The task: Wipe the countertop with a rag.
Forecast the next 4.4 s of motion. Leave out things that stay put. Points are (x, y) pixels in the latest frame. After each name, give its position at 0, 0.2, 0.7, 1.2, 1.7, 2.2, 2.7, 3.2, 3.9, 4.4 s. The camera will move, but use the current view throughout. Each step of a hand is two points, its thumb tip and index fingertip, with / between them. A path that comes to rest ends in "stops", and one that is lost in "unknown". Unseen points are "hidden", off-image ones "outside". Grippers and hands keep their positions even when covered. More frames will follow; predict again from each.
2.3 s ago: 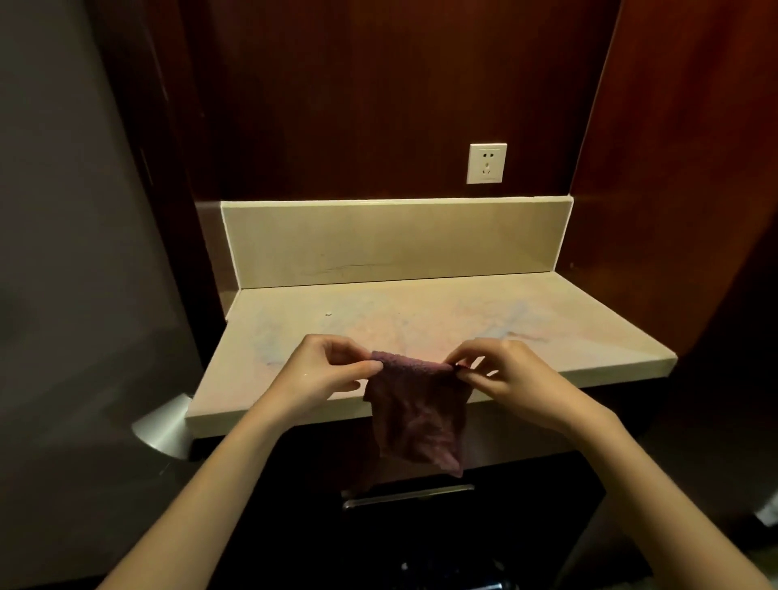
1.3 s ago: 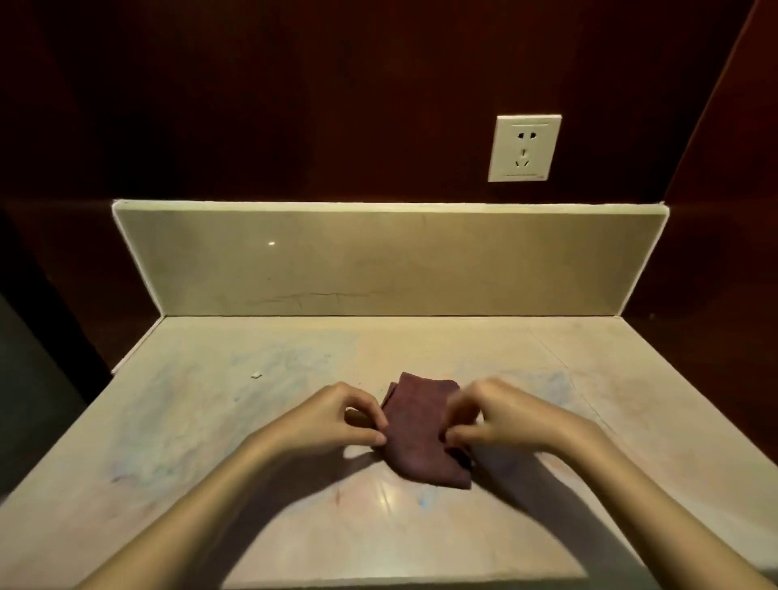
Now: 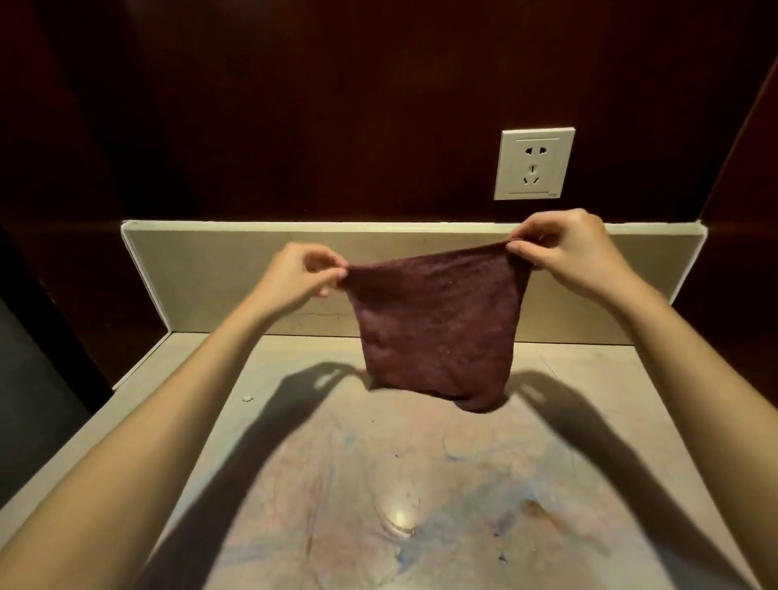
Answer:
purple rag: (438, 324) (441, 262) (428, 420) (435, 462) (432, 444) (432, 443) (384, 437) (382, 437) (375, 433) (405, 446)
left hand: (342, 273)/(345, 270) (343, 213)/(348, 209) (334, 421)/(339, 423) (341, 418)/(343, 415) (358, 405)/(358, 396) (359, 403)/(356, 395) (368, 405)/(361, 385) (348, 435)/(347, 406) (344, 464)/(333, 461) (374, 378)/(380, 387)
right hand: (506, 244)/(503, 243) (530, 198)/(526, 191) (514, 435)/(511, 437) (513, 429)/(514, 430) (490, 415)/(494, 411) (484, 401)/(488, 387) (380, 376)/(369, 374) (413, 405)/(405, 403) (411, 472)/(406, 459) (445, 390)/(439, 405)

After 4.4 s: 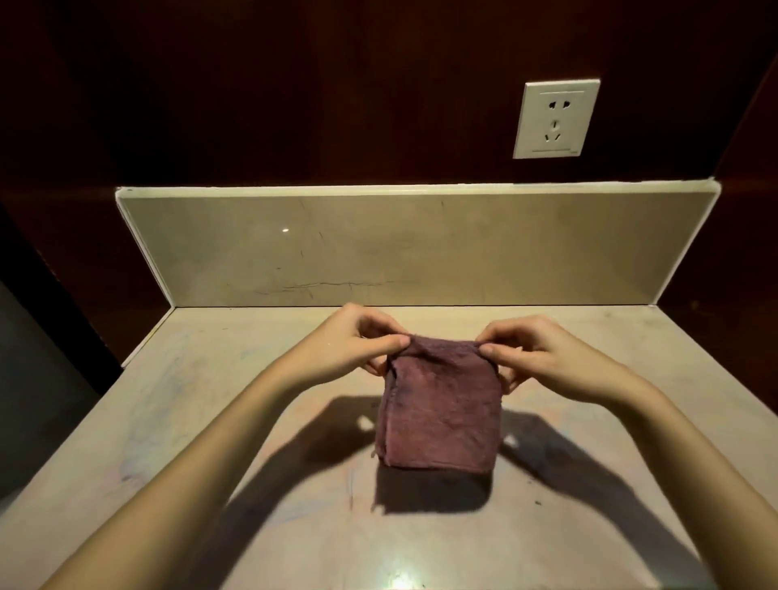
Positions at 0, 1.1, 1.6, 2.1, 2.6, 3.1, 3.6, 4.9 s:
purple rag: (441, 405) (503, 402) (633, 455) (735, 509) (661, 391) (632, 318) (664, 369) (619, 364)
left hand: (405, 341)/(411, 349) (475, 376)/(496, 377) (641, 473)/(625, 446) (748, 534)/(733, 477) (661, 402)/(666, 372) (635, 327)/(638, 304) (669, 382)/(675, 356) (611, 373)/(623, 350)
right hand: (478, 349)/(472, 364) (540, 426)/(520, 398) (672, 479)/(635, 428) (769, 526)/(713, 464) (691, 402)/(665, 365) (654, 333)/(642, 301) (687, 370)/(668, 344) (634, 367)/(620, 339)

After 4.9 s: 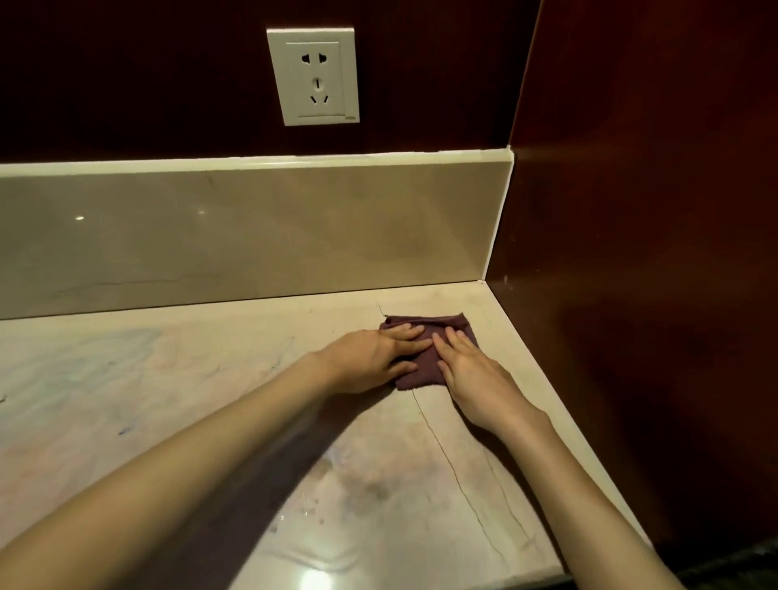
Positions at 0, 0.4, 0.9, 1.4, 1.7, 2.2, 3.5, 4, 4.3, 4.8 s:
purple rag: (428, 349) (418, 303) (412, 356) (425, 520) (421, 529) (378, 366) (335, 478) (322, 553) (295, 437) (302, 318)
left hand: (416, 360)/(435, 334) (407, 311)/(422, 291) (398, 372)/(420, 344) (415, 567)/(442, 496) (410, 584)/(441, 502) (363, 377)/(387, 348) (316, 504)/(353, 452) outside/(340, 522) (264, 467)/(312, 415) (280, 324)/(309, 305)
right hand: (437, 352)/(433, 322) (428, 302)/(425, 282) (424, 363)/(418, 333) (453, 574)/(442, 556) (443, 584)/(439, 571) (386, 373)/(381, 340) (344, 494)/(344, 441) outside (306, 453)/(303, 403) (304, 323)/(309, 298)

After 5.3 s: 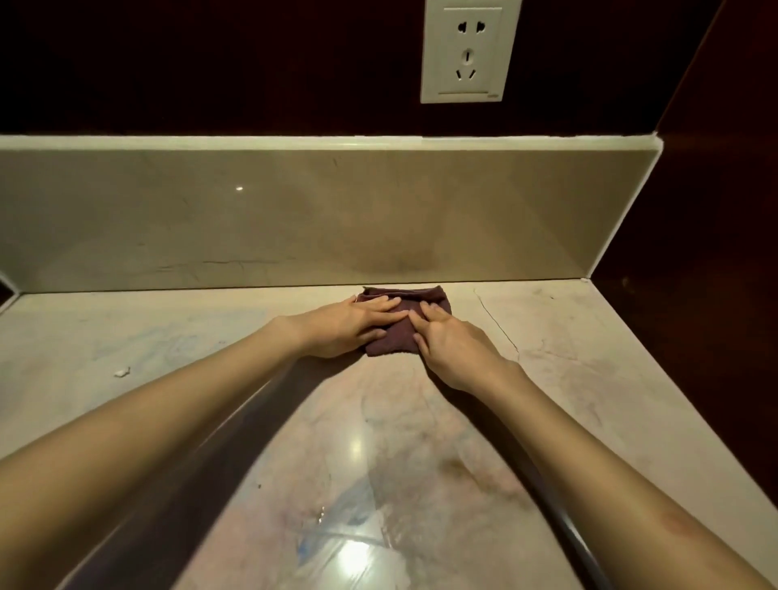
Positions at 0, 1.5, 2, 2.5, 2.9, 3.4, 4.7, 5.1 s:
purple rag: (401, 319) (380, 377) (370, 303) (358, 358) (339, 491) outside (307, 305) (292, 360)
left hand: (386, 327)/(408, 304) (357, 383)/(389, 362) (351, 307)/(376, 293) (339, 368)/(367, 339) (314, 512)/(354, 463) outside/(339, 559) (290, 314)/(320, 295) (270, 370)/(306, 345)
right hand: (413, 325)/(408, 299) (388, 387)/(382, 345) (376, 301)/(372, 281) (366, 366)/(360, 333) (361, 525)/(353, 481) outside (315, 306)/(318, 285) (300, 369)/(301, 335)

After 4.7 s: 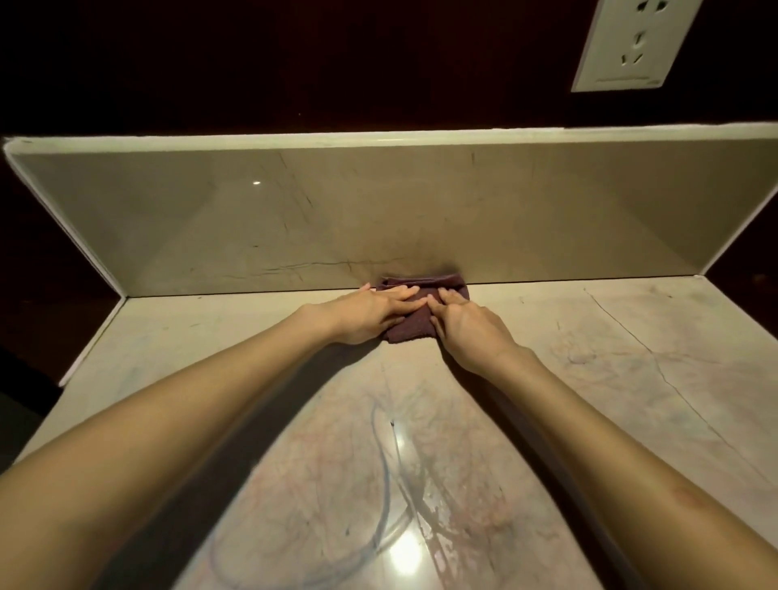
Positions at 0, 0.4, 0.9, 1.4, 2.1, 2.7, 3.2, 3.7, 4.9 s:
purple rag: (418, 307) (422, 365) (453, 541) outside (392, 356) (382, 309) (370, 422) outside (334, 319)
left hand: (402, 317)/(427, 296) (400, 376)/(429, 349) (435, 586)/(464, 511) outside (370, 359)/(396, 330) (368, 317)/(386, 290) (345, 433)/(377, 388) outside/(389, 589) (315, 321)/(341, 299)
right hand: (432, 308)/(426, 286) (438, 375)/(428, 339) outside/(464, 552) outside (400, 365)/(391, 325) (388, 315)/(381, 289) (384, 445)/(363, 399) outside (335, 324)/(328, 300)

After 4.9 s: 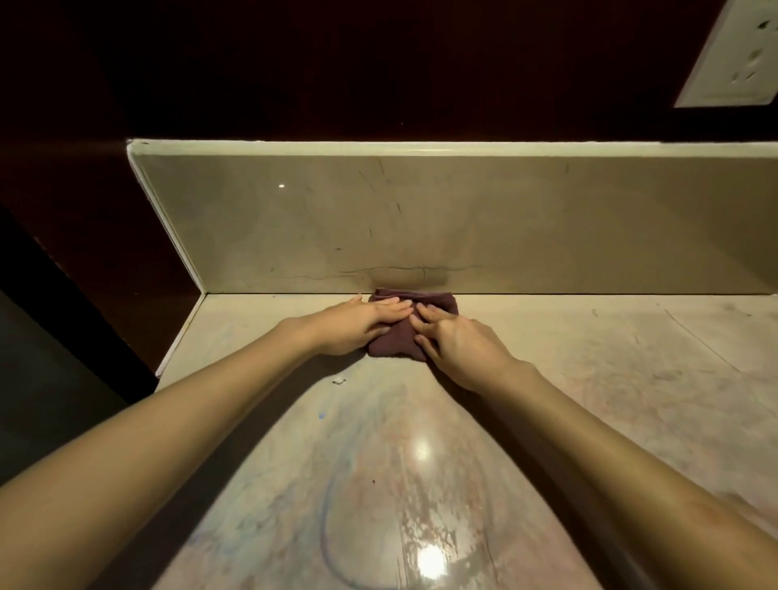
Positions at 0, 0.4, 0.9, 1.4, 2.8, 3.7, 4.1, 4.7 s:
purple rag: (408, 324) (405, 315) (390, 391) outside (362, 316) (331, 409) (314, 577) outside
small white scrap: (338, 381) (338, 381) (338, 381) (338, 381) (338, 381) (321, 458) outside outside
left hand: (390, 324)/(412, 304) (389, 320)/(409, 297) (369, 398)/(395, 363) outside/(415, 581) (347, 318)/(369, 297) (307, 414)/(337, 378) (284, 589)/(323, 517) outside/(306, 553)
right hand: (415, 328)/(403, 304) (414, 323)/(402, 301) (401, 403)/(385, 368) outside (367, 317)/(360, 297) (337, 423)/(324, 387) outside/(309, 547) outside/(291, 586)

